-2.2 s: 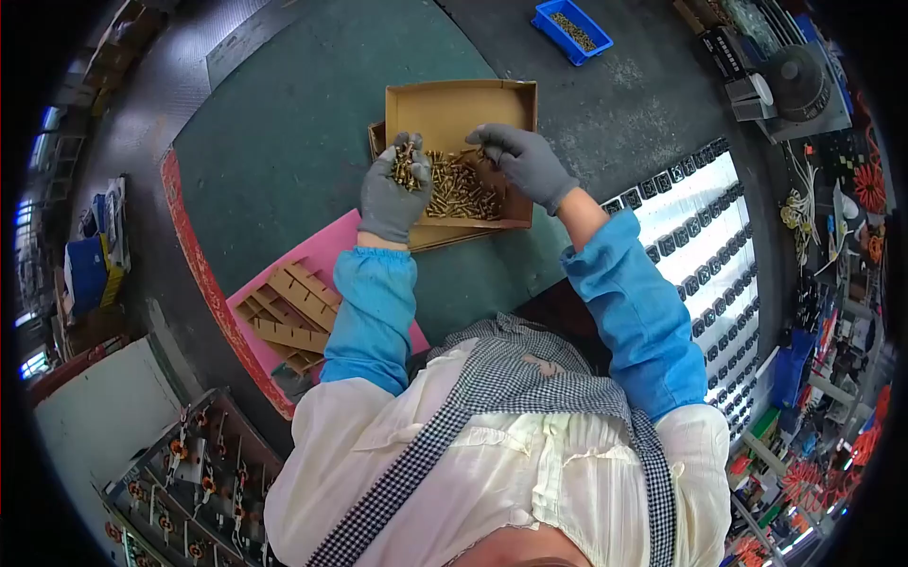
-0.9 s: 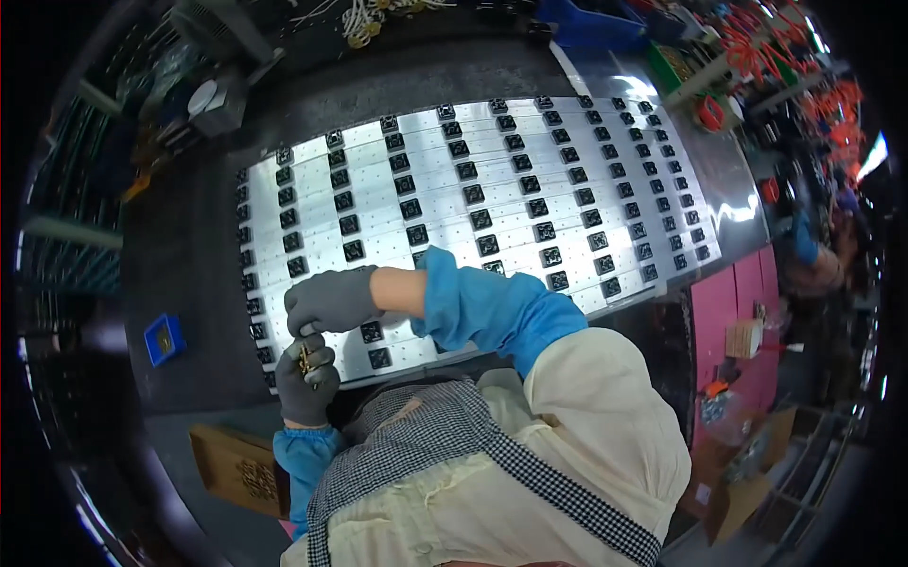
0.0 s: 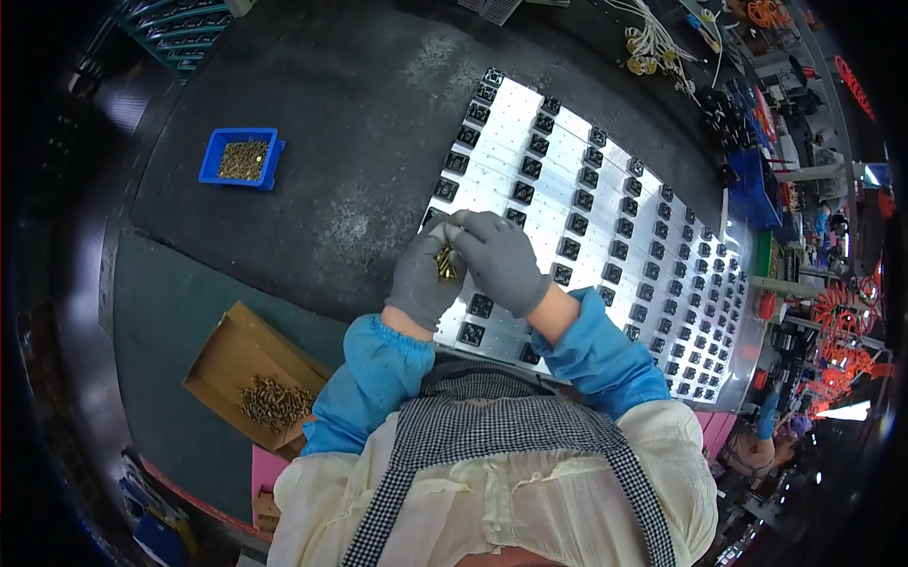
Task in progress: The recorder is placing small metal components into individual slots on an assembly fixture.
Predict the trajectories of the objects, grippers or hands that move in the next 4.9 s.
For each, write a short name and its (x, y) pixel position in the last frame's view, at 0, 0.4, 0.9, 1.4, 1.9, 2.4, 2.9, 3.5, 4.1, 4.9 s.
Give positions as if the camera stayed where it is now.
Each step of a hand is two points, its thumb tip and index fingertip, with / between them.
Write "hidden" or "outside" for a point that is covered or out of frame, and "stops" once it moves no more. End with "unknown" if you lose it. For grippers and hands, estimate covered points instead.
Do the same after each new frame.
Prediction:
handful of brass pins: (445, 262) (452, 207) (432, 201) (433, 185) (456, 156) (460, 170) (462, 180) (463, 192) (445, 190) (439, 202)
left hand: (454, 255)/(458, 227) (448, 188)/(455, 172) (426, 177)/(433, 167) (419, 154)/(434, 156) (437, 127)/(455, 130) (451, 138)/(462, 132) (455, 148)/(470, 143) (466, 166)/(481, 165) (439, 163)/(459, 152) (444, 183)/(458, 173)
right hand: (463, 252)/(448, 230) (478, 188)/(474, 173) (506, 74)/(508, 70) (502, 75)/(504, 72) (473, 103)/(469, 91) (505, 79)/(504, 75) (495, 94)/(496, 88) (483, 161)/(470, 152) (490, 112)/(490, 105) (450, 178)/(444, 168)

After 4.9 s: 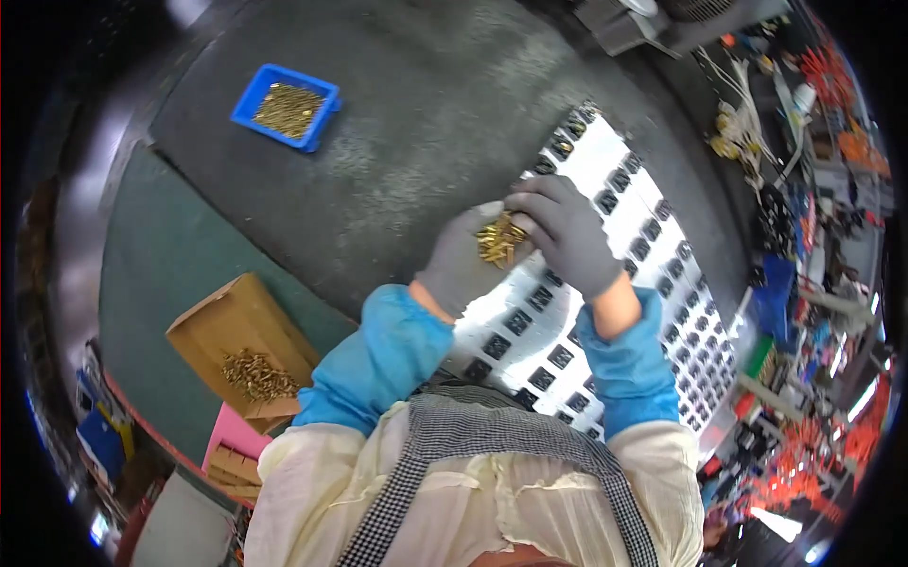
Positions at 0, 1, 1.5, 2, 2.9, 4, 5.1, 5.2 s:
handful of brass pins: (498, 240) (502, 261) (504, 269) (484, 256) (487, 266) (454, 259) (394, 279) (394, 278)
left hand: (512, 222)/(528, 214) (505, 221)/(528, 223) (516, 232)/(532, 229) (488, 219)/(506, 215) (496, 223)/(514, 225) (457, 227)/(476, 223) (377, 248)/(387, 241) (376, 249)/(386, 241)
right hand: (520, 220)/(518, 207) (540, 233)/(537, 212) (568, 209)/(566, 193) (566, 171)/(567, 142) (540, 188)/(541, 161) (538, 196)/(543, 193) (454, 214)/(453, 205) (458, 211)/(456, 200)

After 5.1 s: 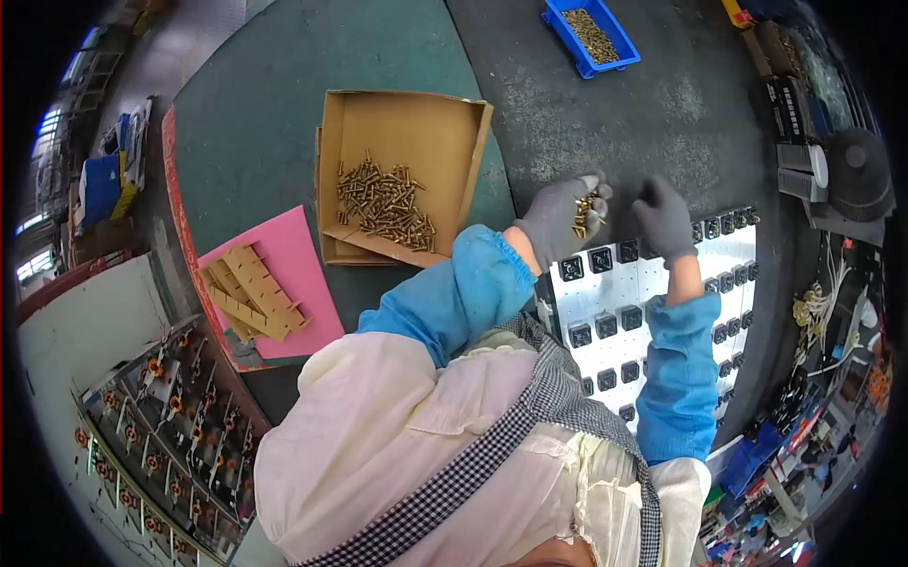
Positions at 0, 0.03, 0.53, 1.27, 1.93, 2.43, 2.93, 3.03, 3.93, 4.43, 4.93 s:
handful of brass pins: (583, 214) (583, 213) (588, 229) (595, 243) (613, 255) (613, 271) (583, 228) (582, 230) (576, 233) (588, 245) (571, 239)
left hand: (590, 181)/(601, 182) (587, 181)/(598, 182) (601, 202)/(607, 206) (614, 211)/(618, 216) (632, 221)/(636, 231) (644, 235)/(645, 250) (603, 188)/(609, 196) (603, 191)/(608, 198) (597, 195)/(602, 205) (616, 211)/(626, 222) (597, 203)/(603, 219)
right hand: (640, 203)/(640, 196) (648, 203)/(649, 195) (690, 249)/(702, 225) (677, 238)/(690, 219) (677, 232)/(691, 220) (656, 253)/(662, 246) (657, 248)/(661, 247) (656, 248)/(660, 247) (658, 278)/(658, 251) (662, 262)/(666, 245) (646, 254)/(648, 246)

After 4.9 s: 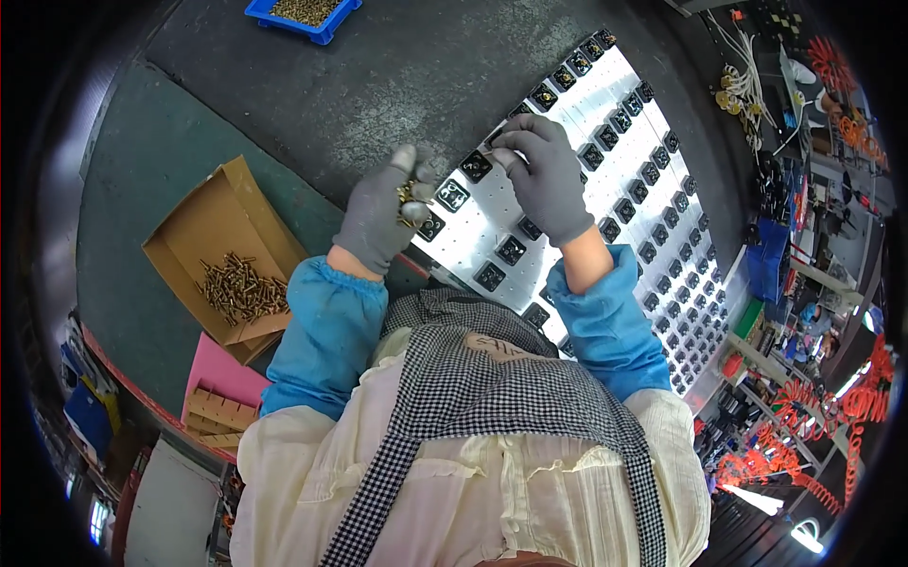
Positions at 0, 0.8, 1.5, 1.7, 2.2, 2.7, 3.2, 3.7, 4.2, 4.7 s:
handful of brass pins: (407, 200) (414, 212) (394, 246) (387, 245) (405, 260) (424, 261) (405, 262) (393, 263) (416, 269) (471, 237)
left hand: (406, 149)/(429, 156) (414, 176)/(439, 168) (391, 217)/(412, 207) (374, 224)/(396, 210) (392, 227)/(416, 221) (414, 221)/(444, 225) (387, 229)/(418, 218) (373, 229)/(394, 229) (400, 227)/(423, 234) (472, 190)/(491, 194)
right hand: (493, 159)/(492, 149) (484, 165)/(494, 156) (472, 196)/(470, 186) (468, 195)/(467, 187) (465, 188)/(470, 175) (436, 244)/(429, 219) (451, 215)/(447, 201) (447, 227)/(434, 215) (436, 258)/(434, 242) (560, 191)/(557, 173)

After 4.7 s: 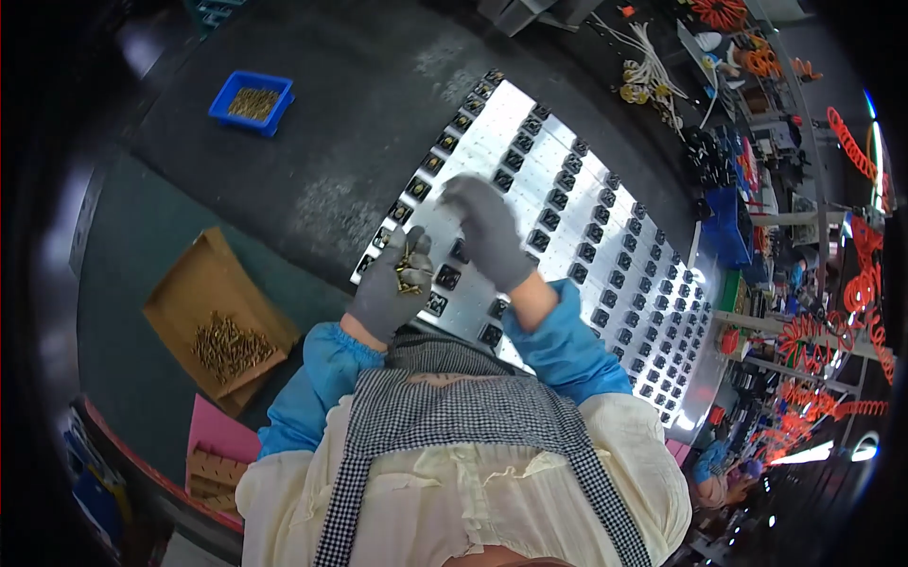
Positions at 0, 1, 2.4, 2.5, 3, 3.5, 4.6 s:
handful of brass pins: (406, 272) (432, 240) (471, 213) (469, 215) (471, 219) (479, 215) (480, 211)
left hand: (398, 233)/(414, 233) (429, 212)/(443, 212) (468, 174)/(483, 185) (467, 178)/(480, 187) (470, 194)/(481, 192) (477, 183)/(491, 187) (478, 194)/(496, 190)
right hand: (461, 210)/(450, 194) (548, 109)/(544, 96) (550, 124)/(551, 122) (546, 124)/(546, 122) (536, 128)/(536, 125) (497, 183)/(494, 172) (496, 187)/(487, 175)

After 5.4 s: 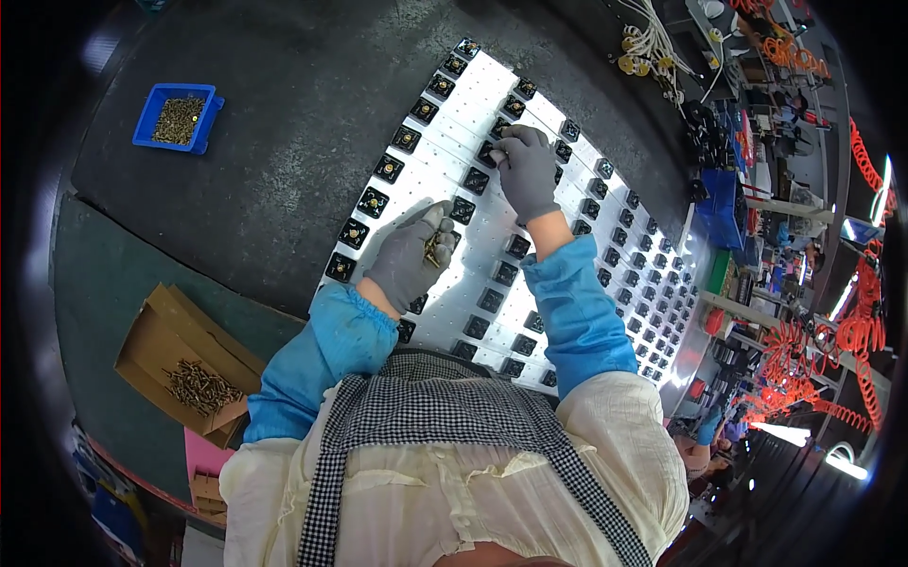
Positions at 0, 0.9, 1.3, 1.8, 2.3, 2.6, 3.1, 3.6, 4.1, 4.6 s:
handful of brass pins: (433, 248) (438, 250) (440, 250) (452, 269) (437, 270) (431, 269) (436, 260) (435, 262) (428, 274) (400, 282)
left hand: (437, 211)/(452, 207) (451, 214)/(463, 218) (442, 214)/(456, 214) (460, 228)/(471, 234) (435, 242)/(454, 239) (430, 237)/(448, 239) (428, 239)/(448, 226) (426, 237)/(446, 224) (436, 252)/(445, 241) (400, 247)/(412, 246)
right hand: (497, 152)/(498, 146) (495, 184)/(495, 177) (482, 182)/(485, 176) (476, 230)/(471, 218) (473, 211)/(472, 203) (472, 207)/(475, 200) (472, 207)/(474, 201) (467, 212)/(471, 201) (463, 237)/(463, 227) (462, 238)/(460, 233)

